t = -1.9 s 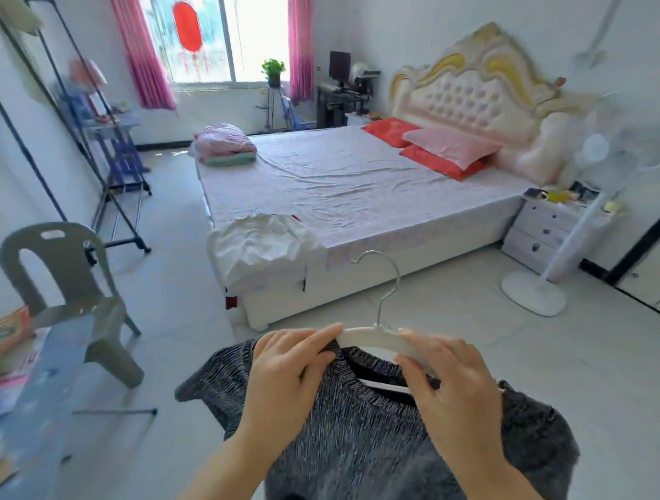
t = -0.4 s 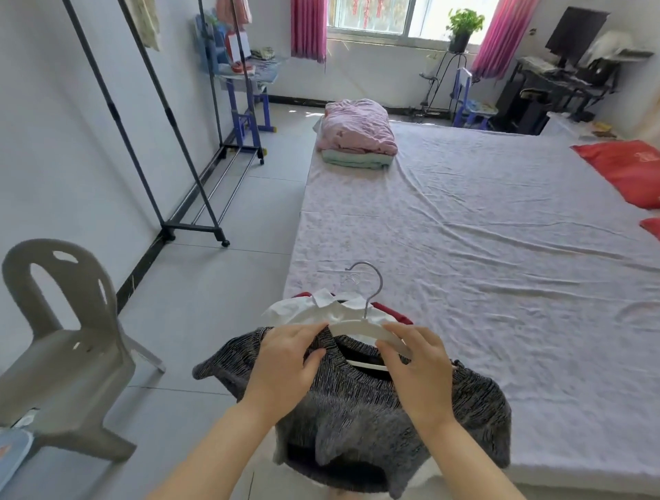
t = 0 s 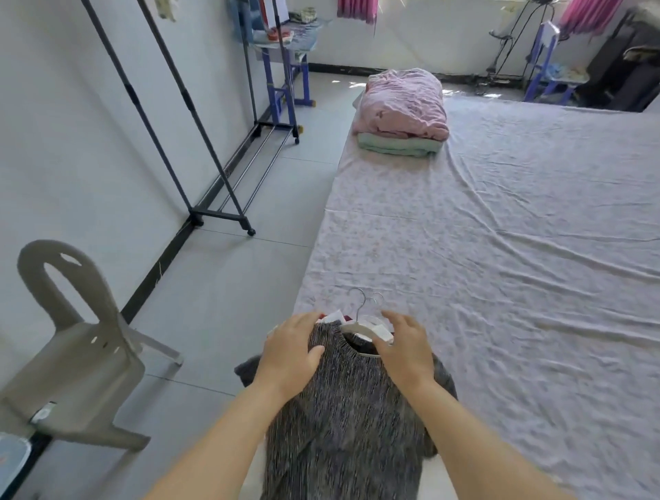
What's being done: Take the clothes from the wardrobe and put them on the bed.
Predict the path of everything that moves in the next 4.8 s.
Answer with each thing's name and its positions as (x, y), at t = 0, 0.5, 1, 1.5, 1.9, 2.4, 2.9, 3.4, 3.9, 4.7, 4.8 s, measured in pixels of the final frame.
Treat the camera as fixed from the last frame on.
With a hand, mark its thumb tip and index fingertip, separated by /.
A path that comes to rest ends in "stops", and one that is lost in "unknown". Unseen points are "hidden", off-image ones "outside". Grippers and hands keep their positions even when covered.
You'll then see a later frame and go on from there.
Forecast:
dark gray knit top on hanger: (345, 412) (361, 417) (349, 339) stops
left hand: (322, 339)/(322, 303) (374, 358)/(383, 328) outside unknown
right hand: (375, 329)/(381, 307) (428, 418)/(441, 392) outside unknown

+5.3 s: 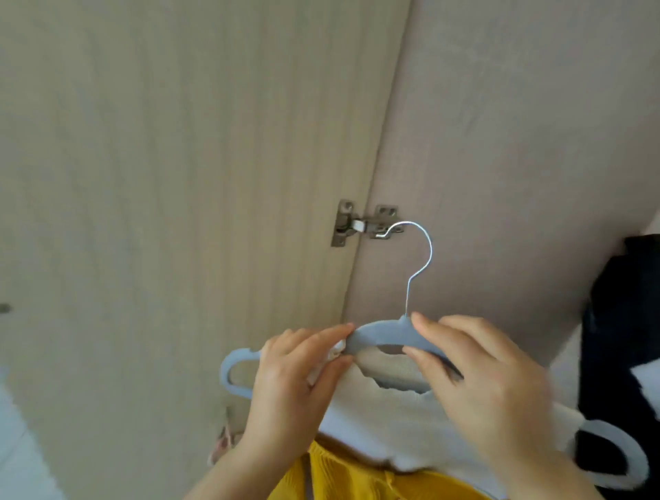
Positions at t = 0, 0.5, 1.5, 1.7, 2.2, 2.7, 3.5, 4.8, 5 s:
yellow and white cardigan on hanger: (382, 472) outside outside outside hidden hidden hidden hidden hidden
left hand: (349, 354)/(351, 321) outside unknown
right hand: (413, 336)/(415, 314) outside unknown

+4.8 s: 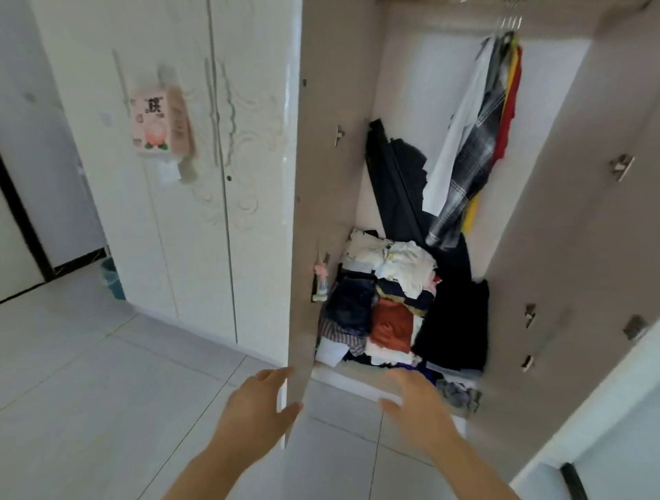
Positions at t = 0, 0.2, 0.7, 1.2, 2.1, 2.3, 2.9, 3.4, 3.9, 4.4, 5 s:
white lettered shirt on hanger: (457, 134) (457, 134) (457, 134) (457, 134) (457, 134) (476, 80) (467, 86) (380, 199) (326, 306) (273, 428) outside
left hand: (302, 388)/(297, 351) (346, 310)/(344, 283) (412, 188)/(412, 170) (436, 111)/(432, 97) (444, 87)/(446, 74) (451, 82)/(453, 69) (460, 39)/(457, 20) (382, 145)/(382, 134) (349, 221)/(342, 213) (303, 326)/(287, 319) outside
right hand: (379, 392)/(383, 363) (395, 324)/(401, 304) (440, 198)/(448, 182) (452, 103)/(459, 87) (499, 50)/(506, 35) (509, 46)/(516, 34) (479, 27)/(481, 16) (395, 135)/(391, 129) (354, 207)/(344, 208) (294, 301)/(283, 294) outside

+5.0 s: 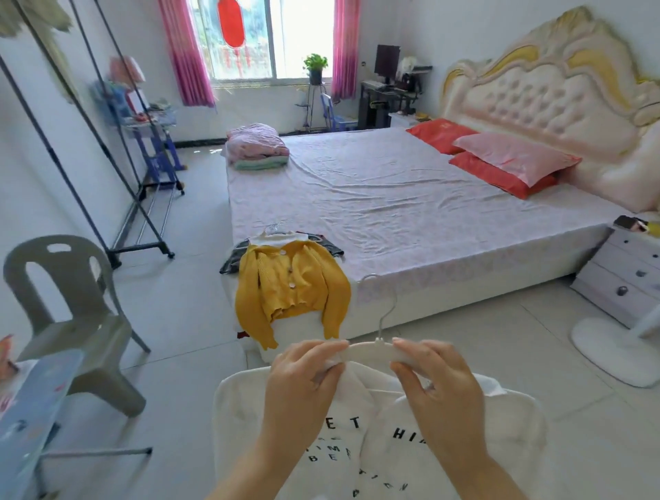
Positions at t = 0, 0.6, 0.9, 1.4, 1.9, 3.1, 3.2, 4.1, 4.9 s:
white lettered shirt on hanger: (366, 443) (311, 307) (295, 267) (281, 260) (283, 256) hidden hidden hidden hidden
left hand: (344, 364)/(346, 333) (276, 212)/(272, 192) (262, 186)/(261, 172) (252, 184)/(244, 173) (269, 197)/(269, 194) (392, 338)/(425, 345) (403, 409)/(445, 425) unknown
right hand: (393, 365)/(397, 336) (303, 213)/(300, 195) (286, 186)/(283, 170) (268, 179)/(268, 172) (297, 210)/(299, 208) (355, 458)/(389, 492) outside unknown

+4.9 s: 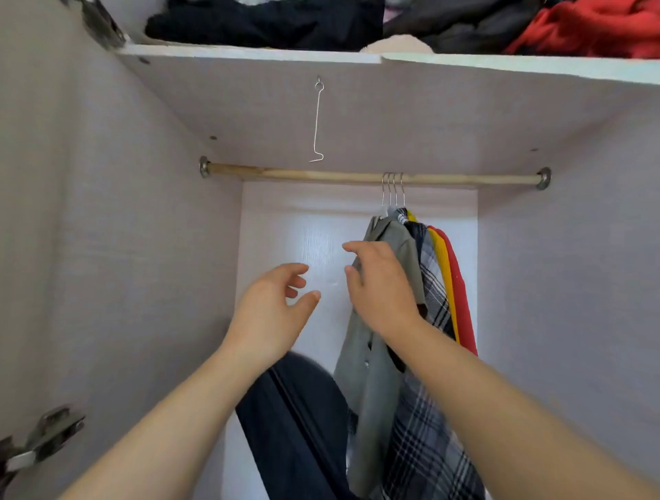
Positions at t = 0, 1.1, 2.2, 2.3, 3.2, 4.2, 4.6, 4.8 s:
gray-green buttoned shirt on hanger: (373, 361) (380, 299) outside outside hidden hidden hidden hidden
left hand: (315, 283)/(309, 256) (330, 236)/(329, 219) (200, 491)/(185, 456) outside unknown
right hand: (346, 261)/(342, 237) (397, 214)/(399, 205) (233, 438)/(226, 429) outside unknown

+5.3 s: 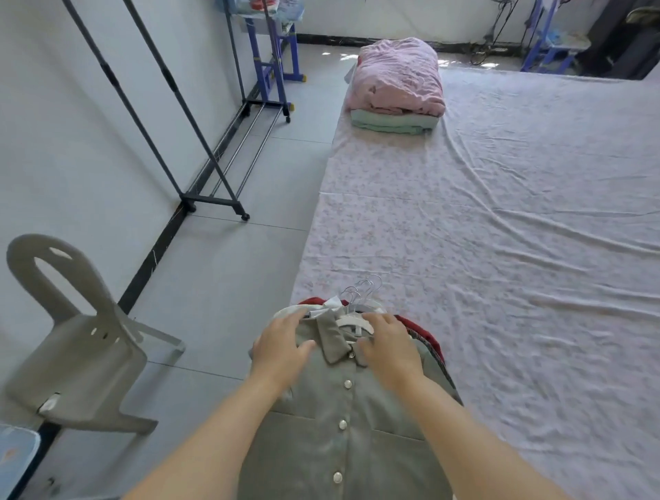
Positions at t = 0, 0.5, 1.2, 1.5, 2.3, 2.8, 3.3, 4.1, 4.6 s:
gray-green buttoned shirt on hanger: (345, 423) (361, 405) outside hidden hidden hidden hidden hidden hidden
left hand: (311, 335)/(308, 303) (357, 351)/(359, 326) outside unknown
right hand: (363, 333)/(363, 309) (421, 389)/(430, 362) outside unknown

